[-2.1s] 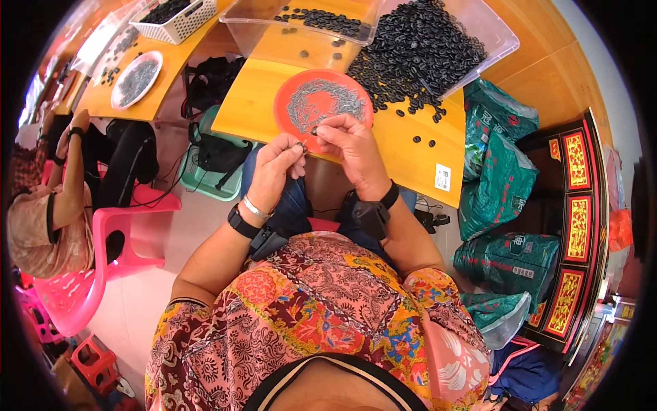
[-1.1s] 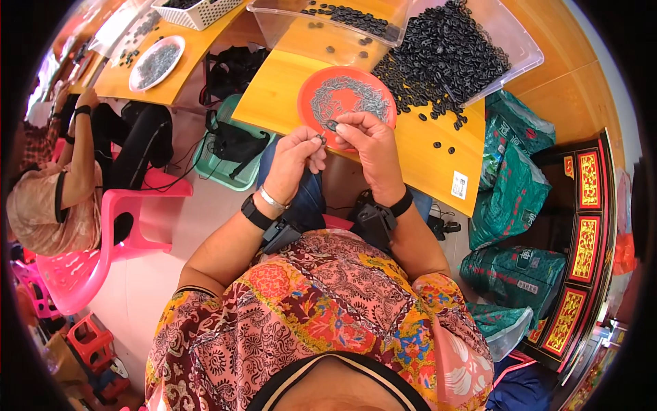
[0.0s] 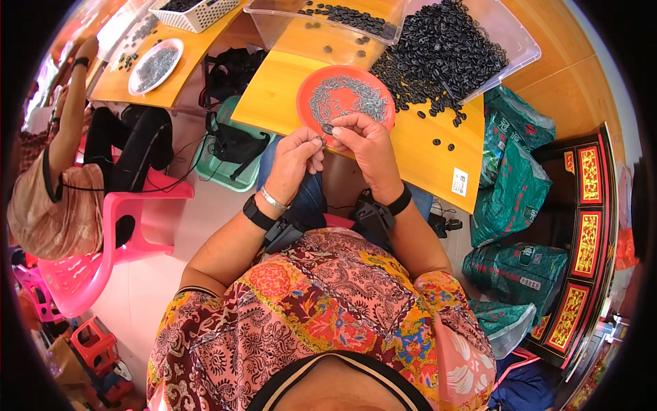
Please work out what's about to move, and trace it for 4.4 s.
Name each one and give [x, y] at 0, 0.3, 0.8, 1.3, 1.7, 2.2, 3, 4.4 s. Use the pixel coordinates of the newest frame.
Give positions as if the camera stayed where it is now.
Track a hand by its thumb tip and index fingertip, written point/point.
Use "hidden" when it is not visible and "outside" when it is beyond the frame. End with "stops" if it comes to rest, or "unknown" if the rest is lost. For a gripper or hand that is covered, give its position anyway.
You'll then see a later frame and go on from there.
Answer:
black oval plastic ring: [327, 128] [326, 130] [325, 132] [325, 133] [321, 136] [330, 134] [333, 140] [330, 144]
small black plastic insert with pin: [320, 139] [320, 138] [320, 139] [319, 140] [318, 140] [328, 140] [333, 148] [331, 150]
right hand: [337, 129]/[334, 124] [336, 131]/[332, 125] [333, 134]/[328, 126] [333, 134]/[328, 127] [325, 143]/[323, 130] [329, 148]/[330, 128] [337, 157]/[334, 132] [332, 157]/[328, 137]

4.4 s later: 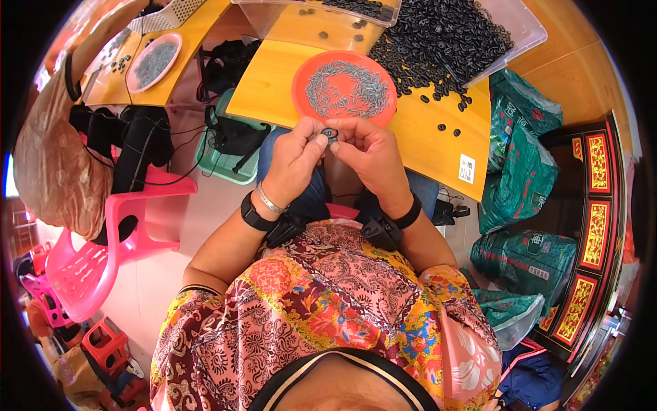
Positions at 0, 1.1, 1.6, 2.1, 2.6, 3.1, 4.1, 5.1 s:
black oval plastic piece: [441, 127] [441, 127] [441, 128] [441, 128] [423, 99] hidden hidden hidden
right hand: [332, 147]/[327, 125] [339, 132]/[331, 117] [419, 17]/[415, 14] [445, 126]/[450, 124] [428, 106]/[433, 102] [386, 90]/[388, 86] [340, 88]/[342, 87] [374, 78]/[373, 73]

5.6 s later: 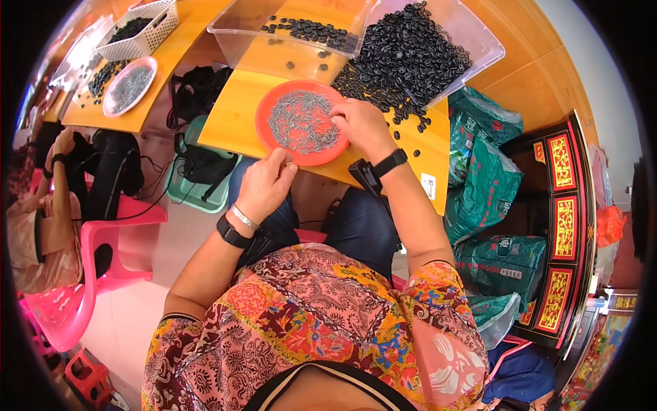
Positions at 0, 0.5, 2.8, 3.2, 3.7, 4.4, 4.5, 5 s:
small black plastic insert: hidden hidden hidden hidden hidden [302, 166] [298, 164] [290, 157]
left hand: [293, 167]/[287, 163] [293, 167]/[286, 163] [291, 168]/[285, 163] [292, 168]/[285, 163] [294, 166]/[286, 164] [304, 174]/[302, 176] [301, 171]/[299, 175] [285, 158]/[289, 163]
right hand: [336, 118]/[334, 117] [317, 125]/[318, 126] [396, 110]/[389, 105] [377, 94]/[377, 93] [388, 84]/[388, 85] [307, 167]/[306, 165] [303, 165]/[302, 163] [326, 126]/[321, 127]

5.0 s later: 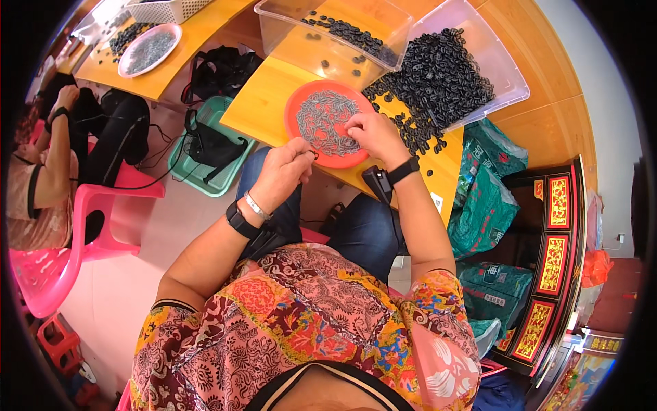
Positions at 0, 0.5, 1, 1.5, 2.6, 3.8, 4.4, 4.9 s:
small silver metal pin: hidden hidden hidden hidden hidden [338, 111] [306, 147] [317, 147]
right hand: [351, 131]/[346, 131] [355, 120]/[352, 117] [337, 123]/[332, 114] [345, 120]/[340, 115] [339, 119]/[334, 114] [351, 115]/[344, 114] [314, 151]/[310, 148] [326, 143]/[323, 143]

